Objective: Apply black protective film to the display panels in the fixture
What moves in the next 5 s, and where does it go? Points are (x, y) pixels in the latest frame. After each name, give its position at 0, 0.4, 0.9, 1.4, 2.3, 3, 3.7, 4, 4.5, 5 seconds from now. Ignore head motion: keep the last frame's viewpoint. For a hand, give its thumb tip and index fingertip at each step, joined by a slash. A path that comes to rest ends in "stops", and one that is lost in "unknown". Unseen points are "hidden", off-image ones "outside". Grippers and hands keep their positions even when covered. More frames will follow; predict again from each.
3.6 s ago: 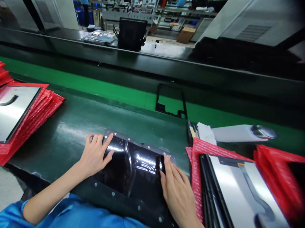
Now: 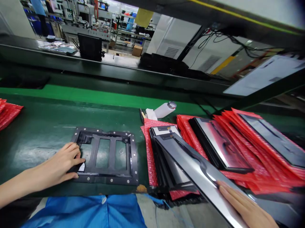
black glossy display panel with silver back: hidden hidden (109, 154) (96, 151) (105, 156) (105, 155) (101, 150) (101, 148) (99, 147) (100, 152)
left hand: (78, 171)/(87, 162) (81, 171)/(86, 161) (77, 160)/(82, 142) (75, 157)/(80, 141) (74, 152)/(81, 140) (76, 165)/(82, 141) (78, 158)/(83, 141) (83, 147)/(85, 131) (83, 146)/(85, 131) (68, 168)/(77, 146)

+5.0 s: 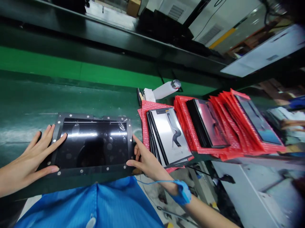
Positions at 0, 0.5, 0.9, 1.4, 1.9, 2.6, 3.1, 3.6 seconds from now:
black glossy display panel with silver back: (93, 144) (93, 143) (93, 141) (100, 143) (98, 145) (98, 145) (89, 88) (19, 49)
left hand: (56, 163)/(63, 139) (59, 159)/(64, 138) (59, 160)/(61, 138) (59, 161)/(62, 139) (65, 155)/(63, 137) (66, 157)/(58, 139) (32, 87)/(27, 83) outside
right hand: (128, 161)/(133, 134) (127, 152)/(133, 135) (128, 153)/(132, 137) (128, 150)/(133, 133) (122, 129)/(122, 117) (104, 123)/(99, 115) (149, 99)/(149, 86) (196, 160)/(194, 153)

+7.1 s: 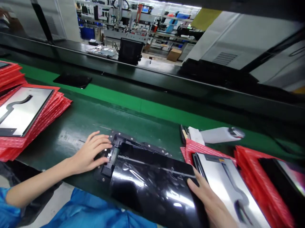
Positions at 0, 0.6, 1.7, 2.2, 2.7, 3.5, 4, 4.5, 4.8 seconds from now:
black glossy display panel with silver back: (155, 187) (140, 170) (139, 170) (140, 168) (137, 168) (134, 165) (131, 165) stops
left hand: (104, 154)/(109, 145) (109, 161)/(116, 142) (107, 153)/(114, 141) (108, 157)/(116, 144) (108, 168)/(116, 144) (117, 153)/(120, 134) (113, 152)/(117, 136) (101, 166)/(112, 148) (107, 167)/(114, 146)
right hand: (195, 178)/(191, 162) (167, 158)/(173, 149) (160, 158)/(170, 151) (160, 160)/(172, 152) (163, 163)/(166, 156) (175, 179)/(169, 154) (174, 192)/(161, 173) (162, 203)/(174, 166) (157, 195)/(173, 170)

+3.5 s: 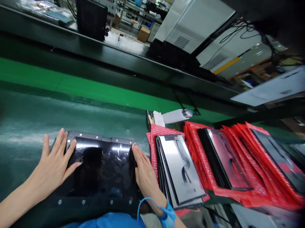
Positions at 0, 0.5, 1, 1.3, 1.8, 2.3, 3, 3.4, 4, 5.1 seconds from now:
black glossy display panel with silver back: (101, 168) (97, 159) (94, 161) (94, 163) (93, 171) (99, 178) (111, 172) (109, 163) (109, 157) (52, 69)
left hand: (80, 160)/(79, 138) (73, 161)/(75, 141) (58, 184)/(71, 157) (68, 181)/(73, 154) (73, 164)/(73, 143) (80, 155)/(79, 135) (78, 153)/(78, 136) (76, 161)/(74, 142) (75, 173)/(67, 152) (37, 48)/(33, 44)
right hand: (142, 167)/(135, 147) (140, 182)/(128, 169) (131, 193)/(141, 155) (126, 189)/(139, 160) (137, 156)/(134, 145) (135, 158)/(134, 147) (133, 158)/(133, 145) (131, 153)/(128, 142) (115, 141)/(109, 136) unknown

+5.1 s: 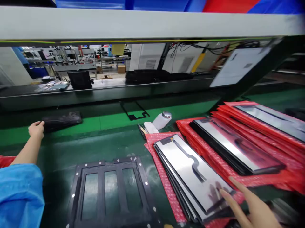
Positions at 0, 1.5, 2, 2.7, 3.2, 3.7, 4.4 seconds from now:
black glossy display panel with silver back: (61, 120) (39, 125) stops
black glossy display panel with silver back: (193, 172) hidden hidden (117, 200) (111, 198) stops
left hand: (52, 113)/(50, 112) (83, 178)/(95, 185) (82, 185)/(109, 192) (81, 217)/(82, 184) (80, 211)/(80, 180) (79, 209)/(81, 181) (77, 206)/(84, 183)

